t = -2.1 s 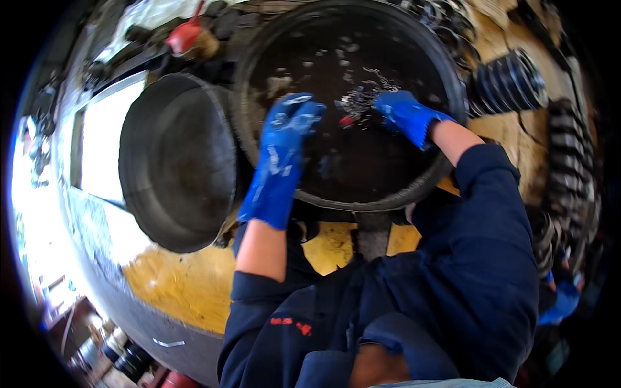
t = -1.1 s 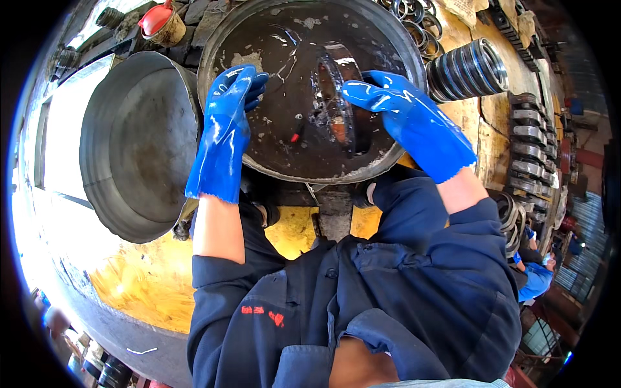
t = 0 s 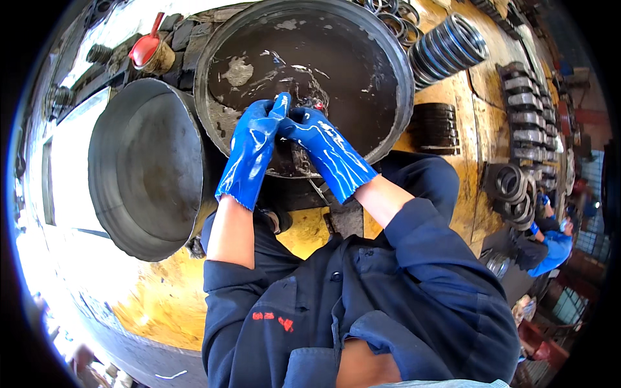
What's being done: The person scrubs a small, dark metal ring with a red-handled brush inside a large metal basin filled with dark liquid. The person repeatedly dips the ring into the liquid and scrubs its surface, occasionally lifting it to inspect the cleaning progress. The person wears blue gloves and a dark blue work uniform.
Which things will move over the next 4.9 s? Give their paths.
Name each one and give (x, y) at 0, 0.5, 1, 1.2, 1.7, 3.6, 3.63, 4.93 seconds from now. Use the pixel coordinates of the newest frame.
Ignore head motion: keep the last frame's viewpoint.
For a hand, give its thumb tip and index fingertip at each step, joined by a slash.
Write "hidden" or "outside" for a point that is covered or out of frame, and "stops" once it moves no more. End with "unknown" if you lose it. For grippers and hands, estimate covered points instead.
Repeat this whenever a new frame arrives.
dark metal half-ring: (288, 131) (280, 114) (271, 118) (285, 109) (284, 107) (252, 99) (254, 99) (248, 119)
brush with red-tipped handle: (316, 101) (316, 101) (316, 101) (316, 101) (311, 103) (306, 126) (311, 127) (299, 86)
left hand: (285, 99)/(276, 112) (293, 110)/(277, 105) (276, 122)/(266, 112) (291, 116)/(278, 105) (286, 115)/(275, 106) (261, 125)/(256, 106) (263, 124)/(258, 106) (264, 131)/(257, 111)
right hand: (274, 122)/(282, 128) (331, 102)/(335, 83) (306, 107)/(310, 103) (334, 91)/(332, 85) (306, 84)/(310, 76) (296, 127)/(302, 133) (302, 125)/(306, 131) (288, 82)/(278, 87)

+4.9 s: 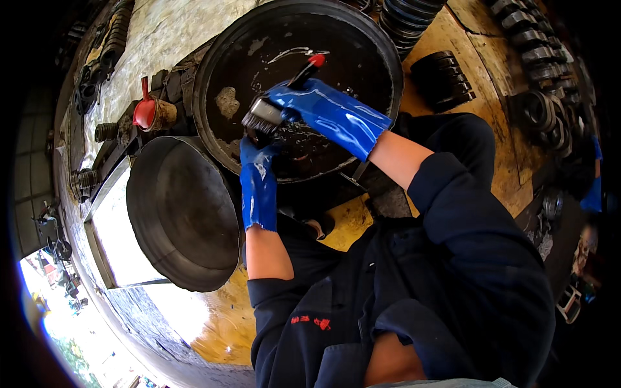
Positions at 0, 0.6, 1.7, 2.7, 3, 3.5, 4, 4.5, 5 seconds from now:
dark metal half-ring: (262, 136) (262, 118) (260, 118) (257, 131) (261, 121) stops
brush with red-tipped handle: (284, 93) (323, 90) (323, 112) (291, 130) (293, 118) (299, 111) (294, 116) (303, 117) (300, 113)
left hand: (281, 141)/(269, 125) (274, 131)/(268, 125) (235, 129)/(256, 120) (254, 133)/(253, 122) (246, 127)/(259, 123) (244, 125)/(260, 122) (251, 128)/(259, 135) (252, 122)/(263, 125) (249, 130)/(257, 131)
right hand: (277, 93)/(272, 99) (312, 89)/(309, 96) (313, 119)/(317, 115) (276, 136)/(267, 123) (285, 115)/(285, 100) (297, 127)/(299, 128) (289, 133)/(286, 133) (282, 124)/(279, 111) (294, 120)/(295, 111)

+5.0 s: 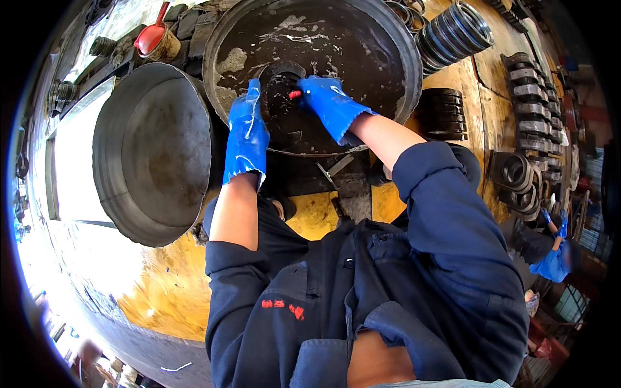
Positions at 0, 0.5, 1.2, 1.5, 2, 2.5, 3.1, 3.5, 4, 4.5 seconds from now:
dark metal half-ring: (271, 87) (271, 86) (265, 91) (271, 87) (270, 85) (265, 90) stops
brush with red-tipped handle: (306, 93) (311, 102) (325, 94) (304, 92) (333, 76) (314, 60) (321, 127) (308, 90) (318, 67) (296, 104)
left hand: (254, 89)/(260, 94) (257, 112)/(257, 84) (260, 107)/(257, 85) (244, 104)/(250, 80) (244, 111)/(247, 86) (250, 91)/(262, 84) (237, 111)/(250, 103) (236, 99)/(252, 92) (234, 103)/(250, 98) (240, 89)/(256, 88)
right hand: (301, 97)/(304, 90) (300, 109)/(294, 108) (319, 104)/(314, 102) (292, 97)/(282, 92) (329, 72)/(321, 78) (307, 63)/(301, 53) (312, 131)/(311, 128) (299, 96)/(292, 97) (315, 63)/(309, 72) (280, 104)/(277, 91)

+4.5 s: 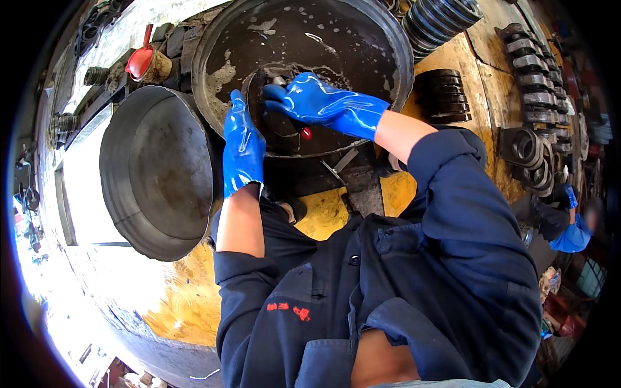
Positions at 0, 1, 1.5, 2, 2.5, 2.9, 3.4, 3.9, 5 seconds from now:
dark metal half-ring: (254, 95) (268, 89) (264, 89) (256, 98) (280, 83) (296, 85) (294, 90) (298, 84) (292, 82)
brush with red-tipped handle: (291, 103) (310, 90) (316, 96) (289, 80) (342, 67) (348, 41) (347, 47) (336, 40) (350, 26)
left hand: (232, 96)/(250, 92) (263, 94)/(263, 90) (246, 83)/(265, 83) (222, 92)/(246, 88) (299, 105)/(288, 88) (307, 109)/(299, 86) (300, 119)/(290, 91) (305, 114)/(299, 92) (298, 104)/(295, 82)
right hand: (275, 105)/(270, 92) (304, 80)/(298, 82) (310, 100)/(315, 100) (274, 88)/(267, 87) (339, 63)/(333, 71) (337, 42)/(337, 48) (338, 43)/(337, 52) (321, 46)/(317, 52) (344, 21)/(335, 31)

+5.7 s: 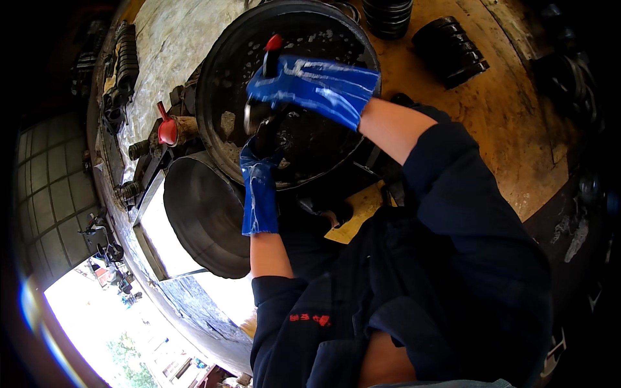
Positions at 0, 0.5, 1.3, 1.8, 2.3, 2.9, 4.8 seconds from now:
brush with red-tipped handle: (265, 82) (311, 77) (302, 84) (303, 91) (292, 122) (292, 123) (271, 92)
left hand: (282, 151)/(268, 134) (273, 148)/(263, 136) (272, 143)/(261, 135) (274, 140)/(260, 133) (279, 133)/(268, 126) (266, 135)/(258, 136) (282, 140)/(274, 129)
right hand: (257, 85)/(261, 87) (303, 75)/(305, 80) (291, 84)/(290, 91) (296, 87)/(301, 95) (294, 128)/(292, 117) (282, 136)/(280, 142) (264, 100)/(281, 104)

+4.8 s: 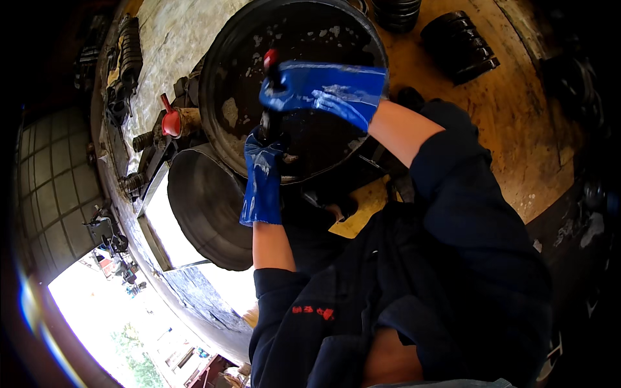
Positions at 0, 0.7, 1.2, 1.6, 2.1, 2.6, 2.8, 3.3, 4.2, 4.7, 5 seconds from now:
dark metal half-ring: (270, 128) (270, 126) (275, 122) (272, 124) (267, 127) (293, 107) (289, 104) (260, 150) (269, 129) (262, 123) (258, 144)
brush with red-tipped handle: (272, 89) (299, 69) (296, 65) (291, 67) (277, 78) (312, 74) (307, 74) (247, 110) (284, 69) (300, 78) (256, 126)
left hand: (284, 137)/(276, 125) (283, 142)/(267, 131) (288, 137)/(279, 127) (288, 137)/(278, 124) (285, 137)/(276, 124) (291, 105)/(290, 98) (288, 110)/(287, 101) (279, 153)/(271, 141) (283, 146)/(268, 135) (270, 141)/(263, 133) (270, 141)/(263, 131)
right hand: (265, 98)/(282, 101) (292, 74)/(302, 81) (286, 68)/(294, 77) (281, 71)/(295, 82) (267, 83)/(277, 94) (304, 76)/(306, 80) (304, 86)/(308, 87) (246, 115)/(263, 119) (275, 74)/(286, 81) (293, 84)/(295, 90) (247, 131)/(244, 127)

